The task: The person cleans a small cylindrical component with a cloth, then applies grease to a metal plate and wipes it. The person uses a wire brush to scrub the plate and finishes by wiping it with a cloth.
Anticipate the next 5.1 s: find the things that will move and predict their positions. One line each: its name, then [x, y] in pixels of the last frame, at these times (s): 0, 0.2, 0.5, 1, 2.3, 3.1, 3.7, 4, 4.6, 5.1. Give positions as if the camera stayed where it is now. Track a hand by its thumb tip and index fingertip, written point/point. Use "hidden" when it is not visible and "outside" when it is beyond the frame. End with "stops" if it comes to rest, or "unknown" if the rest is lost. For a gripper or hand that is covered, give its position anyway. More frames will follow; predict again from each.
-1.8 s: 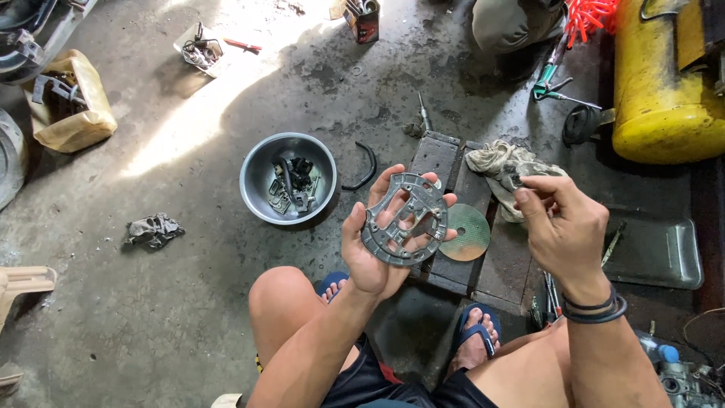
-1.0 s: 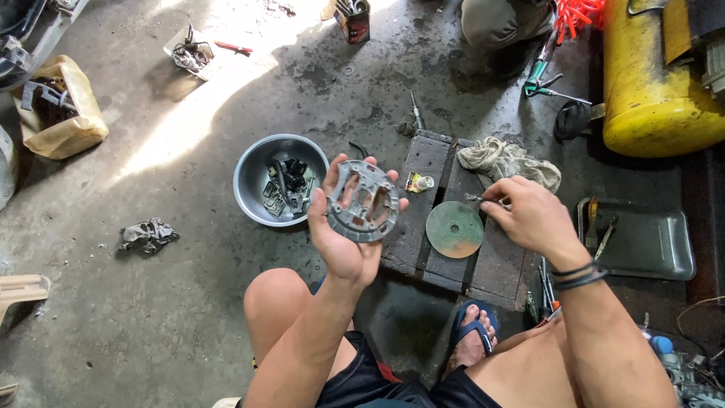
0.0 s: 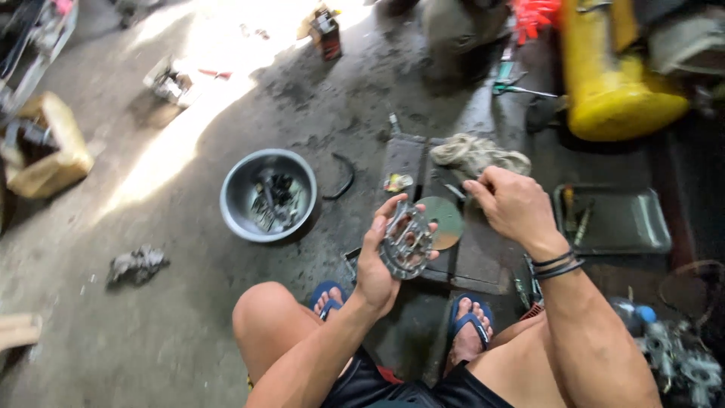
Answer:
round slotted metal plate: [406, 239] [433, 237] [491, 243] [499, 249] [516, 261] [520, 269] [523, 271] [524, 270] [487, 249] [447, 255]
left hand: [380, 219]/[402, 196] [407, 211]/[432, 192] [469, 213]/[497, 201] [485, 218]/[510, 210] [506, 234]/[529, 225] [512, 238]/[533, 235] [517, 241]/[535, 237] [516, 242]/[536, 235] [461, 215]/[493, 200] [417, 227]/[458, 209]
right hand: [472, 184]/[483, 190] [520, 194]/[526, 199] [652, 251]/[652, 266] outside outside outside outside outside [511, 304]/[539, 302] [509, 311]/[536, 303]

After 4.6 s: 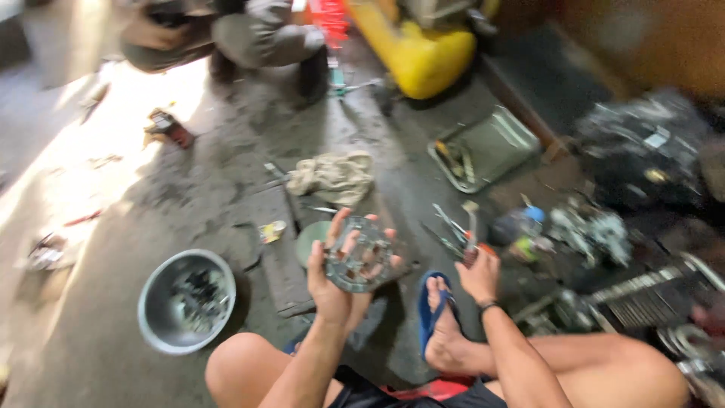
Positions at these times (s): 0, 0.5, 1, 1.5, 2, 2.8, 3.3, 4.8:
round slotted metal plate: [358, 254] [323, 282] [330, 264] [361, 264] [359, 268] [362, 266] [364, 281] [350, 267]
red-handled wire brush: [471, 235] [464, 238] [470, 217] [438, 202] [434, 192] [427, 196] [416, 195] [438, 191]
left hand: [316, 241]/[344, 209] [280, 275]/[316, 236] [286, 253]/[310, 228] [359, 291]/[373, 294] [344, 284]/[312, 253] [329, 269]/[339, 255] [329, 269]/[342, 257] [320, 259]/[336, 252]
right hand: [456, 263]/[476, 248] [460, 269]/[477, 248] [465, 236]/[473, 239] [423, 234]/[421, 237] [396, 252]/[411, 247] [399, 252]/[407, 247] [390, 253]/[403, 245] [411, 240]/[419, 246]

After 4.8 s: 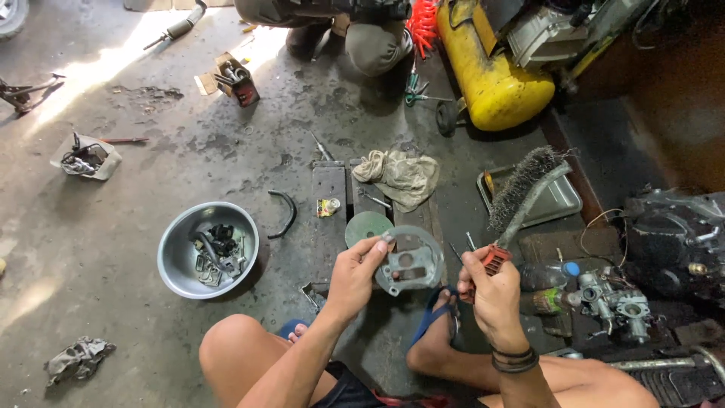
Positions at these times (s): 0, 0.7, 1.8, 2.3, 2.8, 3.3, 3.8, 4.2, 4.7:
round slotted metal plate: [408, 261] [435, 256] [438, 275] [435, 270] [430, 264] [423, 259] [381, 254] [382, 256] [370, 247]
red-handled wire brush: [515, 215] [525, 217] [523, 218] [513, 220] [512, 220] [490, 222] [506, 227] [482, 269] [476, 303]
left hand: [383, 244]/[396, 243] [417, 295]/[403, 246] [434, 299]/[431, 290] [427, 285]/[421, 279] [413, 276]/[393, 239] [426, 289]/[429, 260] [369, 246]/[378, 236] [354, 236]/[379, 243] [346, 238]/[361, 237]
right hand: [467, 254]/[472, 261] [474, 256]/[476, 253] [472, 250]/[475, 251] [468, 254]/[470, 254] [462, 255]/[462, 256] [447, 266]/[449, 263] [499, 263]/[506, 260] [489, 301]/[501, 295] [490, 266]/[497, 277]

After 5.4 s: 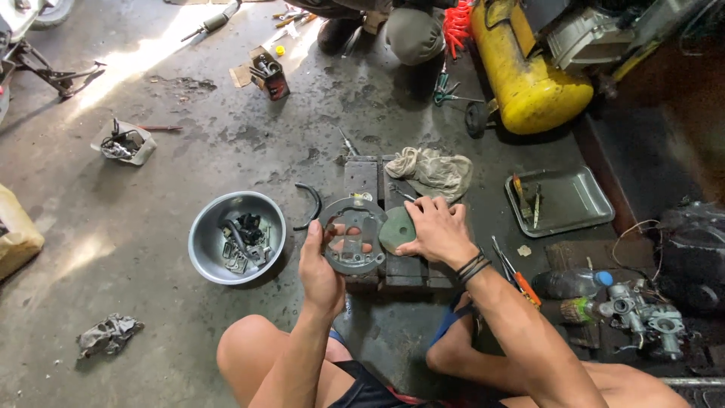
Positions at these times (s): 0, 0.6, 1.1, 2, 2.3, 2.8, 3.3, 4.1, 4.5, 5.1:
round slotted metal plate: [353, 236] [383, 250] [457, 255] [431, 200] [382, 204] [348, 218] [348, 214] [459, 257] [450, 245] [417, 205]
green and orange abrasive disc: [400, 230] [564, 203] [623, 255] [595, 272] [509, 231] [458, 199] [527, 208] [551, 295] [653, 275] [671, 269]
dirty beige cloth: [431, 171] [431, 171] [431, 171] [431, 171] [431, 171] [428, 172] [498, 184] [498, 269] [517, 231] [509, 214]
left hand: [316, 226]/[344, 223] [370, 235]/[379, 237] [454, 239]/[447, 227] [429, 183]/[424, 168] [380, 180]/[378, 163] [341, 197]/[337, 180] [339, 192]/[335, 179] [443, 236]/[440, 229] [437, 225]/[434, 214] [409, 182]/[405, 163]
right hand: [396, 253]/[408, 206] [569, 182]/[567, 155] [603, 228]/[573, 196] [557, 270]/[519, 232] [451, 244]/[454, 205] [447, 207]/[455, 187] [537, 255]/[522, 162] [477, 316]/[472, 276] [519, 295]/[510, 235] [535, 289]/[527, 222]

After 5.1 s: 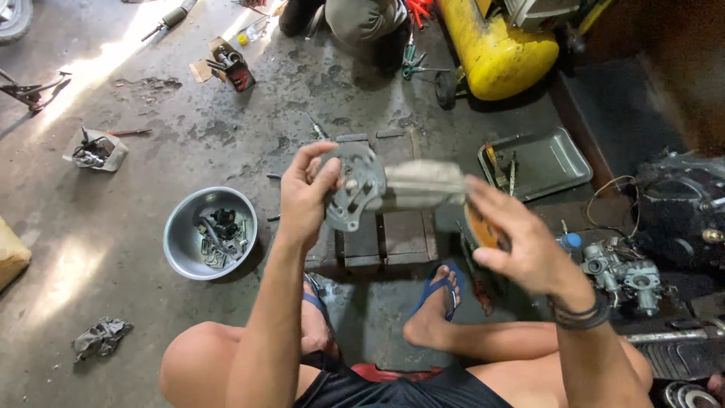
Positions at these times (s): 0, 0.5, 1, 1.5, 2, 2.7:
round slotted metal plate: [351, 185] [388, 225] [423, 233] [417, 233] [416, 228] [417, 227]
green and orange abrasive disc: [483, 227] [434, 274] [473, 285] [480, 251] [451, 250] [450, 246]
dirty beige cloth: [419, 185] [350, 211] stops
left hand: [338, 161]/[334, 143] [374, 204]/[371, 190] [424, 217]/[422, 205] [418, 212]/[422, 207] stops
right hand: [472, 258]/[465, 191] [425, 302]/[418, 249] [455, 305]/[452, 252] [459, 269]/[471, 223] [433, 272]/[435, 240] [430, 270]/[426, 246]

